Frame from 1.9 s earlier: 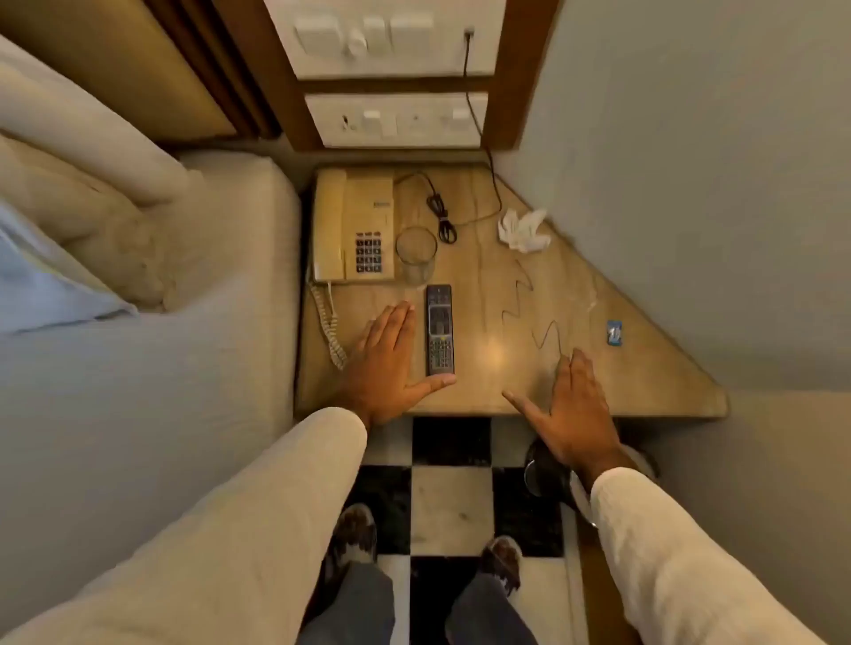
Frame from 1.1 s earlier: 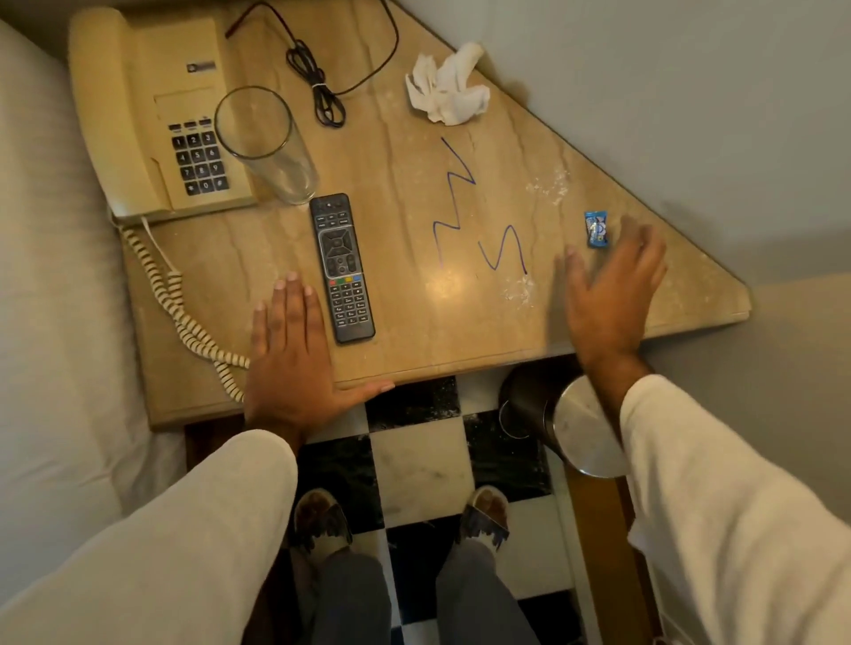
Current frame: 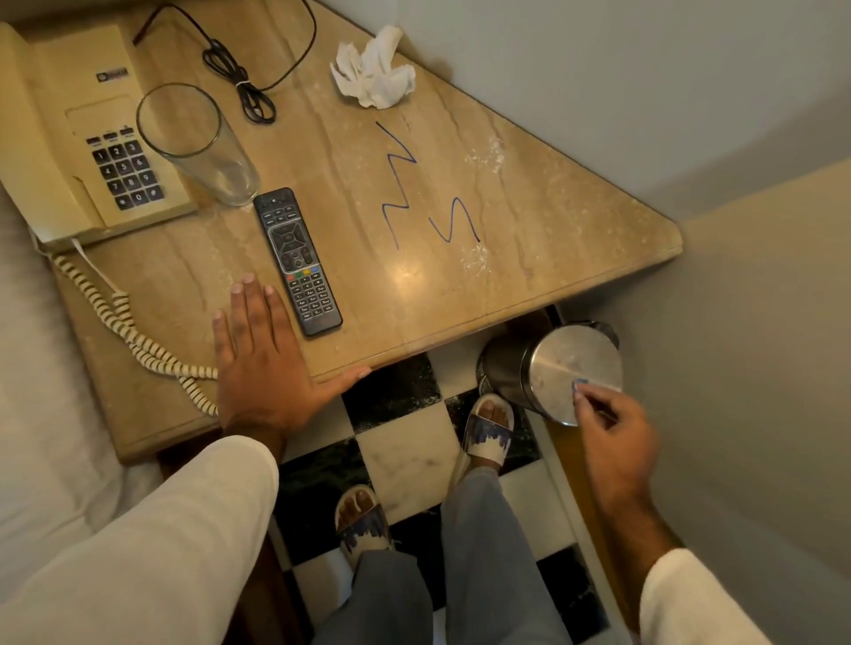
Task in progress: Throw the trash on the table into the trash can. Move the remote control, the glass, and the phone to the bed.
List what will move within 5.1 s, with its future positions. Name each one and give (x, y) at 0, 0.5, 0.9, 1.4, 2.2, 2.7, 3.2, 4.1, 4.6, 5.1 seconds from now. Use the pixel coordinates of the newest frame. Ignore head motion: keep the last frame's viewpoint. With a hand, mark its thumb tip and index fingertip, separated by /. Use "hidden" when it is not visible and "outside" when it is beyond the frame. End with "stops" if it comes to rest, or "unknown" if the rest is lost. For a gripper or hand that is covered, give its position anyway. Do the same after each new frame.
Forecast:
small blue candy wrapper: (580, 388) (549, 425) (552, 387) hidden hidden hidden hidden hidden hidden hidden
crumpled white tissue: (372, 72) (372, 72) (372, 72) (372, 72) (529, 389) (557, 358) hidden hidden hidden hidden
black remote control: (298, 262) (298, 262) (298, 262) (298, 262) (298, 262) (298, 262) (298, 262) (286, 246) (58, 301) outside
left hand: (362, 367)/(265, 289) (360, 365)/(264, 289) (361, 366)/(263, 289) (361, 365)/(263, 291) (361, 365)/(264, 291) (360, 365)/(262, 290) (360, 367)/(263, 295) (328, 269)/(247, 237) (99, 339)/(16, 318) outside
right hand: (578, 402)/(582, 389) (550, 433)/(550, 425) (572, 390)/(575, 387) (453, 204)/(458, 184) (529, 410)/(537, 396) (564, 381)/(573, 386) (406, 347)/(441, 274) (315, 345)/(326, 225) (317, 351)/(327, 226) (322, 348)/(332, 226)

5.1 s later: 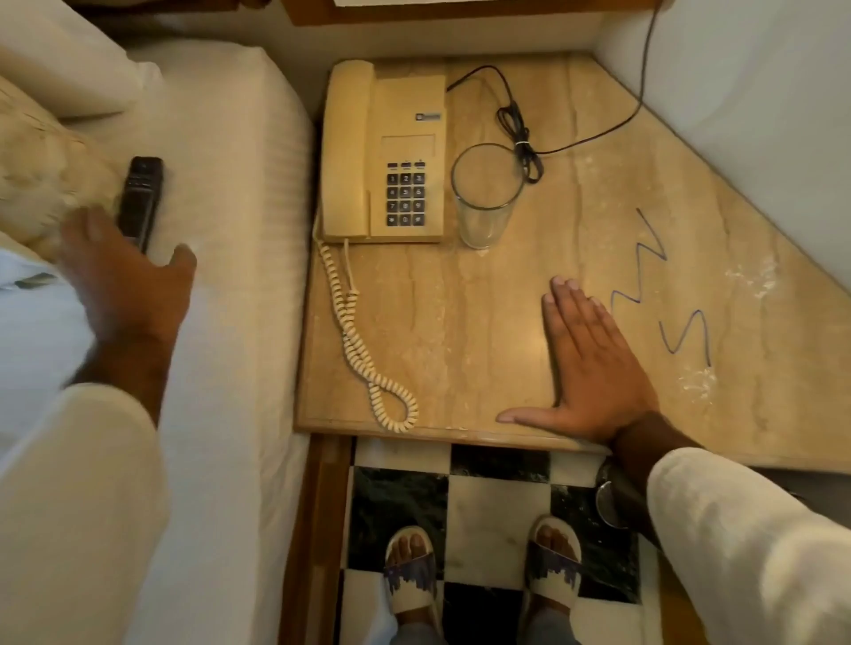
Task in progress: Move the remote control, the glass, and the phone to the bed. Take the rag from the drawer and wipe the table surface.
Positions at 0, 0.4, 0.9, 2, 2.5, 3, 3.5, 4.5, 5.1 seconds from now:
black remote control: (140, 206) (127, 227) stops
clear drinking glass: (485, 194) (485, 194) (226, 201) (148, 247) stops
beige corded telephone: (384, 156) (384, 156) (384, 156) (389, 155) (299, 389) (105, 425) (120, 404) stops
wooden drawer: hidden hidden hidden hidden hidden hidden hidden (483, 447) (470, 468)
left hand: (193, 246)/(127, 228) (513, 235)/(435, 178) (276, 202)/(197, 171) (336, 142)/(321, 151) (150, 442)/(214, 384) outside (185, 440)/(180, 388) (432, 306)/(381, 255) (434, 306)/(380, 253)
right hand: (498, 409)/(549, 294) (494, 405)/(545, 291) (496, 408)/(545, 291) (386, 151)/(438, 147) (234, 468)/(317, 371) outside/(168, 404) (311, 420)/(370, 355) (469, 452)/(478, 440) (463, 486)/(456, 489)

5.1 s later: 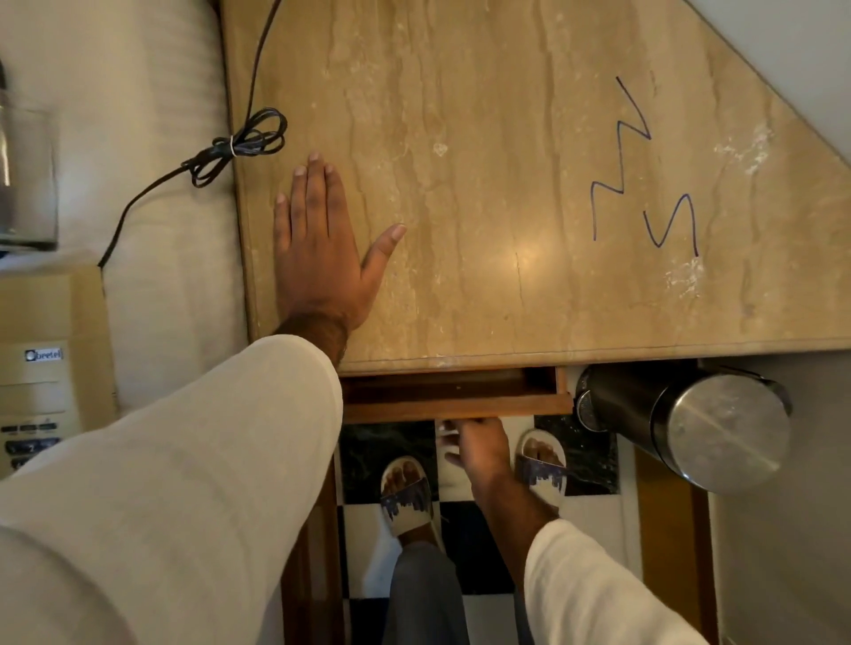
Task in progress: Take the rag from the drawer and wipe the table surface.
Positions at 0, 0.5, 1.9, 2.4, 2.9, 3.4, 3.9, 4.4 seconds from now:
wooden drawer: (455, 396) (453, 416) (453, 416) (453, 416) (453, 416) (461, 398) hidden hidden
red cloth rag: hidden (441, 382) (503, 250) (482, 198) (487, 186) (487, 186) (487, 186) (532, 123)
left hand: (395, 222)/(323, 164) (391, 221)/(321, 166) (386, 219)/(321, 162) (385, 220)/(321, 165) (386, 219)/(322, 166) (377, 217)/(322, 164) stops
right hand: (449, 415)/(442, 418) (479, 431)/(471, 425) (495, 230)/(437, 157) (518, 136)/(491, 152) (595, 439)/(582, 456) (557, 368)/(507, 367) (402, 367)/(400, 353) (471, 103)/(529, 32)

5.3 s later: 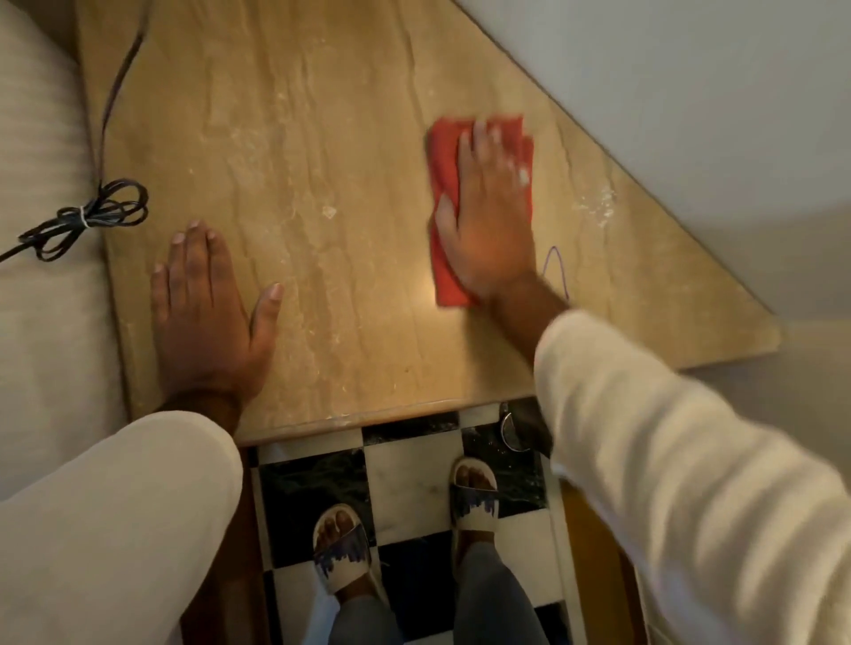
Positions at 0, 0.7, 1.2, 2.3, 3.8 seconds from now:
red cloth rag: (480, 210) (653, 309) (514, 308) (500, 284) (276, 81)
right hand: (446, 195)/(471, 132) (644, 283)/(701, 258) (480, 309)/(486, 249) (474, 306)/(448, 254) (246, 89)/(259, 17)

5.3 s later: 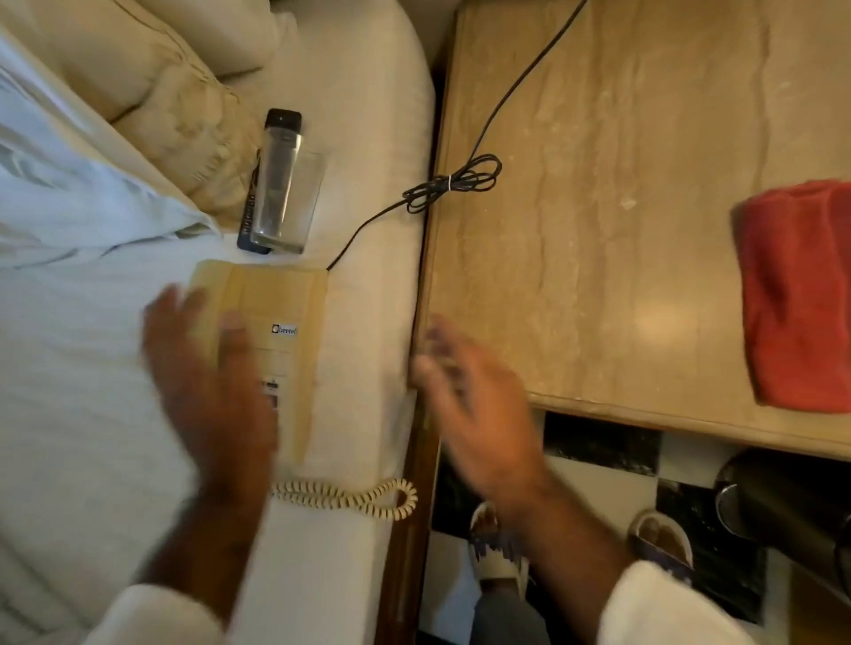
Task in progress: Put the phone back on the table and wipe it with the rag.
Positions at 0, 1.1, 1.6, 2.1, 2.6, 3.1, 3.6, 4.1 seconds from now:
beige corded telephone: (259, 362) (715, 56) (540, 119) (556, 99) (556, 99) (531, 118) (538, 115) (544, 115)
red cloth rag: (798, 295) (798, 295) (798, 295) (837, 287) (699, 88) (505, 67) (528, 48) (526, 84)
left hand: (223, 320)/(191, 293) (598, 33)/(584, 79) (481, 101)/(473, 132) (734, 264)/(693, 224) (644, 154)/(582, 94) (503, 109)/(460, 63) (511, 99)/(478, 41) (496, 147)/(472, 98)
right hand: (417, 358)/(428, 310) (815, 95)/(777, 48) (594, 146)/(578, 119) (822, 289)/outside (681, 192)/(616, 150) (530, 207)/(584, 69) (531, 211)/(585, 66) (534, 210)/(591, 64)

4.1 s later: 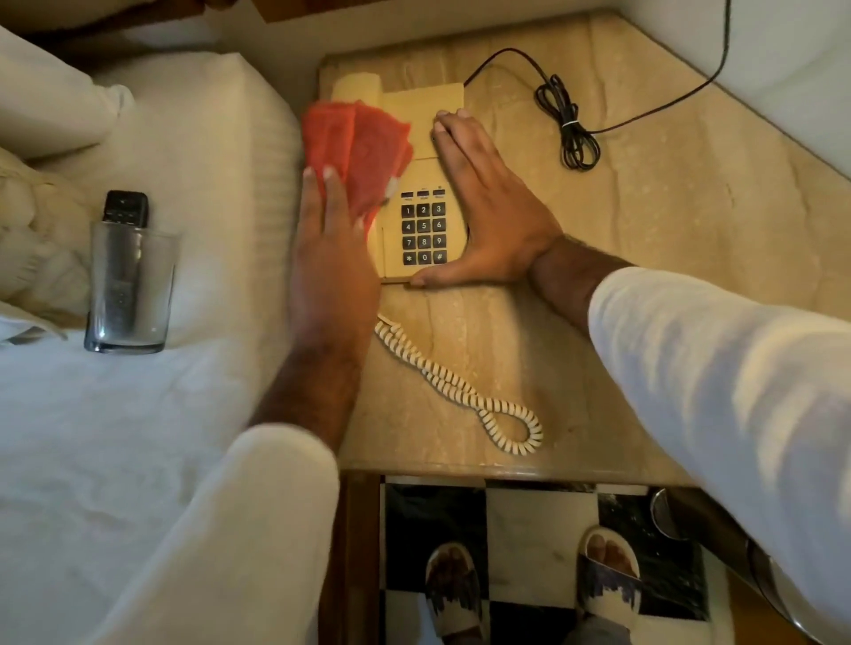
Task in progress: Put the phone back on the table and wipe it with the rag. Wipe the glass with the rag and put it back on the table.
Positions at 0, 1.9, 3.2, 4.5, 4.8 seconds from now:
beige corded telephone: (402, 184) (388, 183) (382, 181) (394, 184) (394, 184)
red cloth rag: (352, 173) (442, 140) (415, 100) (441, 382) (441, 382)
left hand: (356, 220)/(324, 171) (436, 190)/(433, 144) (442, 112)/(432, 70) (208, 286)/(112, 246) (182, 278)/(78, 241)
right hand: (409, 277)/(444, 127) (438, 280)/(446, 174) (423, 286)/(443, 129) (518, 343)/(571, 267) (526, 343)/(572, 267)

